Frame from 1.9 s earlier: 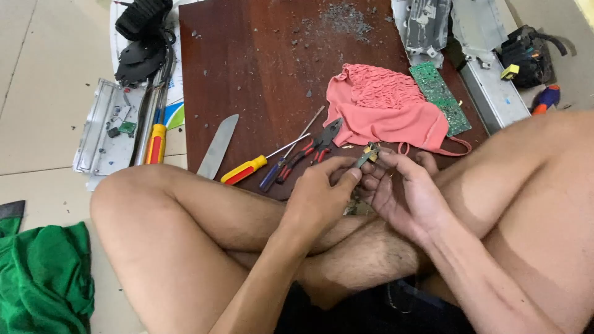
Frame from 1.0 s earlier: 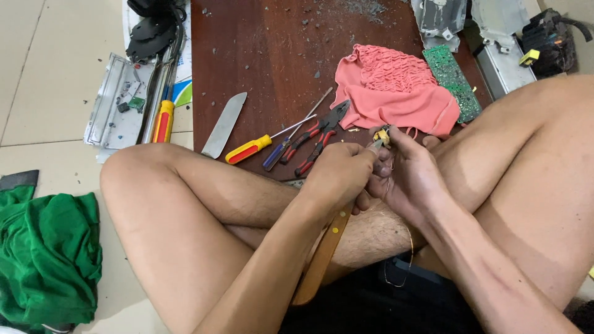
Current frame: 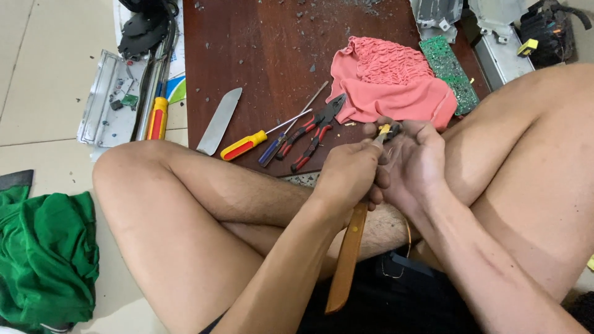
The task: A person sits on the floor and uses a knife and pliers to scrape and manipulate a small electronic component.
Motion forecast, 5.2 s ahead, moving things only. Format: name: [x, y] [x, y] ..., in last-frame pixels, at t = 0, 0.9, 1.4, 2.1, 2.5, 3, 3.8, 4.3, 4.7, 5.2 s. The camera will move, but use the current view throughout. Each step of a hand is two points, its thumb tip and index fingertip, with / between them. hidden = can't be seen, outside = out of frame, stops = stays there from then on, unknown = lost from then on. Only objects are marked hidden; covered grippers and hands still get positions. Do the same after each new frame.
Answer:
wooden-handled knife: [356, 221] [345, 222] [349, 223] [351, 225] [351, 223] [355, 227] [369, 236] [375, 234] [364, 227] [360, 229]
small yellow and black transformer: [388, 130] [368, 124] [375, 134] [379, 135] [383, 135] stops
thin copper wire: [408, 236] hidden hidden [397, 244] stops
left hand: [378, 147]/[387, 163] [362, 148]/[373, 164] [366, 152]/[374, 165] [369, 147]/[379, 165] [373, 150]/[378, 165] [371, 150]/[382, 167] [375, 152]/[386, 172] [380, 147]/[392, 174] [377, 141]/[382, 167] [375, 149]/[385, 172]
right hand: [411, 120]/[382, 120] [380, 117]/[371, 125] [391, 115]/[359, 130] [388, 121]/[368, 127] [395, 125]/[376, 131] [395, 122]/[375, 128] [390, 123]/[373, 130] [384, 122]/[372, 130] [382, 127]/[370, 135] [393, 122]/[373, 128]

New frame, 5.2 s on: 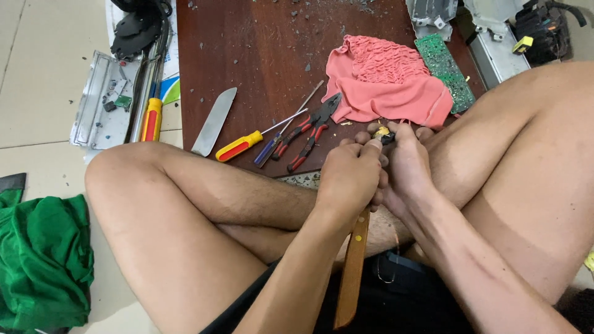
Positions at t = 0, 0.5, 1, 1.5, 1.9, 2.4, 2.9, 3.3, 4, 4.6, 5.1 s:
wooden-handled knife: [359, 229] [364, 231] [364, 229] [353, 228] [355, 231] [360, 232] [362, 236] [354, 228] [381, 154] [332, 219] [376, 157]
left hand: [375, 148]/[384, 171] [375, 149]/[386, 171] [372, 144]/[384, 170] [379, 154]/[388, 171] [378, 157]/[391, 186] [381, 158]/[393, 180] [385, 156]/[393, 179] [376, 155]/[386, 188] [373, 151]/[372, 163] [373, 154]/[361, 171] [371, 148]/[373, 167]
right hand: [393, 121]/[372, 127] [394, 123]/[374, 127] [391, 125]/[372, 130] [394, 119]/[375, 131] [391, 117]/[376, 126] [397, 124]/[374, 139] [382, 123]/[375, 130] [390, 120]/[379, 128] [380, 123]/[396, 127] [397, 129]/[380, 128] [379, 124]/[367, 133]

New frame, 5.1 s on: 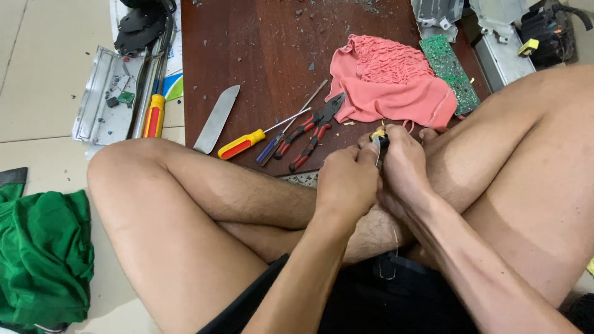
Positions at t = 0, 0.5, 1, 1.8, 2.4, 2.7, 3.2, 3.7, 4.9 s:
wooden-handled knife: [378, 156] [361, 135] [377, 155] [328, 215] [339, 96] [356, 118] [313, 153] [312, 148] [314, 121]
small yellow and black transformer: [380, 138] [389, 141] [388, 140] [387, 142] [381, 149] [379, 149] [372, 150] hidden [375, 120]
thin copper wire: [396, 239] [396, 235] [396, 233] [398, 232] [394, 234] [393, 229] [394, 230] [396, 234] [379, 185]
left hand: [373, 147]/[375, 166] [361, 130]/[372, 158] [364, 154]/[374, 171] [371, 152]/[365, 168] [336, 107]/[339, 117] [362, 151]/[371, 144] [353, 148]/[354, 152] [360, 154]/[342, 157] [358, 111]/[361, 114]
right hand: [382, 123]/[370, 132] [394, 127]/[382, 137] [396, 128]/[382, 136] [393, 131]/[385, 138] [395, 132]/[379, 141] [390, 131]/[367, 142] [379, 130]/[361, 151] [368, 131]/[361, 156] [387, 95]/[369, 118]

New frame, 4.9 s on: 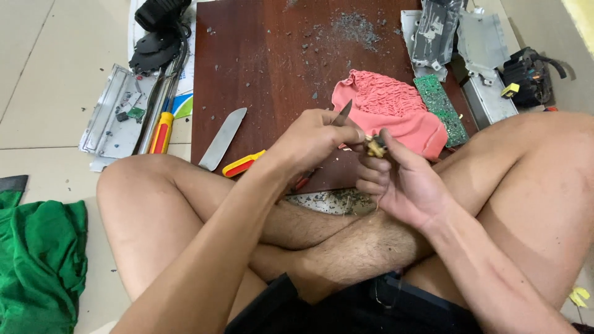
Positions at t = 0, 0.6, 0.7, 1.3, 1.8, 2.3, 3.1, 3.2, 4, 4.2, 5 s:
wooden-handled knife: [320, 144] [316, 133] [301, 145] [310, 144] [314, 162] [316, 172] [330, 176] [339, 180] [319, 168] [320, 143] [345, 118]
small yellow and black transformer: [375, 147] [368, 149] [368, 148] [370, 141] [362, 124] [350, 130] [347, 116] [351, 115] [379, 145] [385, 139] [379, 121]
thin copper wire: [378, 206] hidden hidden hidden hidden hidden [415, 259] [409, 257] [427, 254] [377, 214] [372, 214]
left hand: [360, 138]/[363, 140] [350, 126]/[344, 138] [346, 126]/[342, 134] [350, 108]/[353, 115] [359, 127]/[357, 137] [347, 119]/[350, 132] [341, 106]/[344, 119] [344, 104]/[338, 121] [367, 143]/[368, 144] [359, 130]/[370, 122] [390, 137]/[385, 122]
right hand: [387, 125]/[370, 145] [376, 152]/[369, 141] [374, 152]/[368, 135] [371, 156]/[374, 130] [384, 133]/[386, 117] [387, 133]/[382, 87] [359, 158]/[361, 159] [359, 159]/[361, 160] [388, 144]/[374, 135] [402, 131]/[386, 128] [392, 113]/[391, 125]

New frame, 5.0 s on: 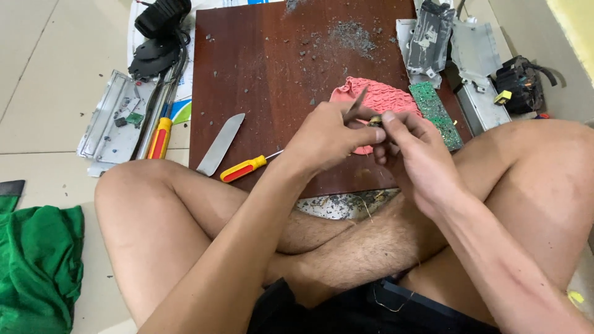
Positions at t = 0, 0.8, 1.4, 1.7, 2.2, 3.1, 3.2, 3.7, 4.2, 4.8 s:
wooden-handled knife: [342, 119] [336, 164] [333, 170] [309, 179] [314, 167] [302, 170] [292, 172] [291, 183] [299, 195] [285, 198]
small yellow and black transformer: [375, 122] [364, 112] hidden hidden hidden hidden hidden hidden hidden [315, 158]
thin copper wire: [368, 213] [405, 181] [399, 174] [382, 190] [402, 267] [392, 256] [393, 256] [393, 257] [399, 262] [399, 262]
left hand: [386, 138]/[380, 124] [351, 110]/[351, 112] [345, 105]/[351, 127] [333, 126]/[331, 143] [344, 130]/[346, 121] [310, 127]/[317, 123] [293, 124]/[300, 126] [291, 132]/[295, 136] [304, 141]/[312, 146] [292, 137]/[298, 147]
right hand: [387, 114]/[387, 126] [382, 127]/[371, 130] [380, 139]/[375, 150] [405, 106]/[396, 111] [411, 80]/[406, 81] [454, 85]/[448, 82] [458, 81]/[452, 80] [431, 87]/[423, 87] [520, 62]/[491, 64] [334, 167]/[332, 176]

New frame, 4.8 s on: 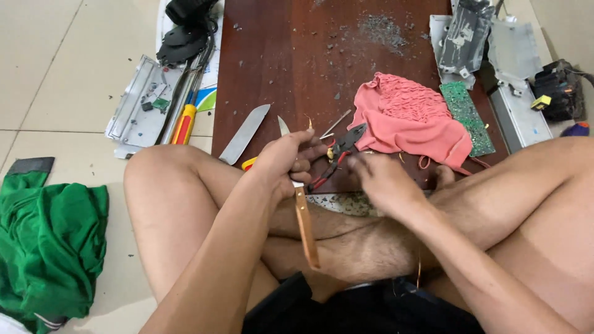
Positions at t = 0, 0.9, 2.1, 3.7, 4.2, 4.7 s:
wooden-handled knife: [300, 193] [350, 220] [353, 191] [312, 191] [326, 196] [319, 191]
small yellow and black transformer: [331, 153] [380, 166] [386, 137] [339, 143] [350, 139] [334, 137]
thin copper wire: [419, 264] [432, 200] [442, 210] [461, 234] hidden hidden
left hand: [309, 132]/[315, 141] [373, 149]/[372, 172] [372, 123]/[382, 139] [332, 132]/[339, 149] [335, 126]/[345, 142] [323, 125]/[334, 141]
right hand: [350, 163]/[347, 172] [472, 95]/[457, 112] [411, 128]/[436, 121] [409, 202]/[412, 228] [496, 39]/[485, 33] outside

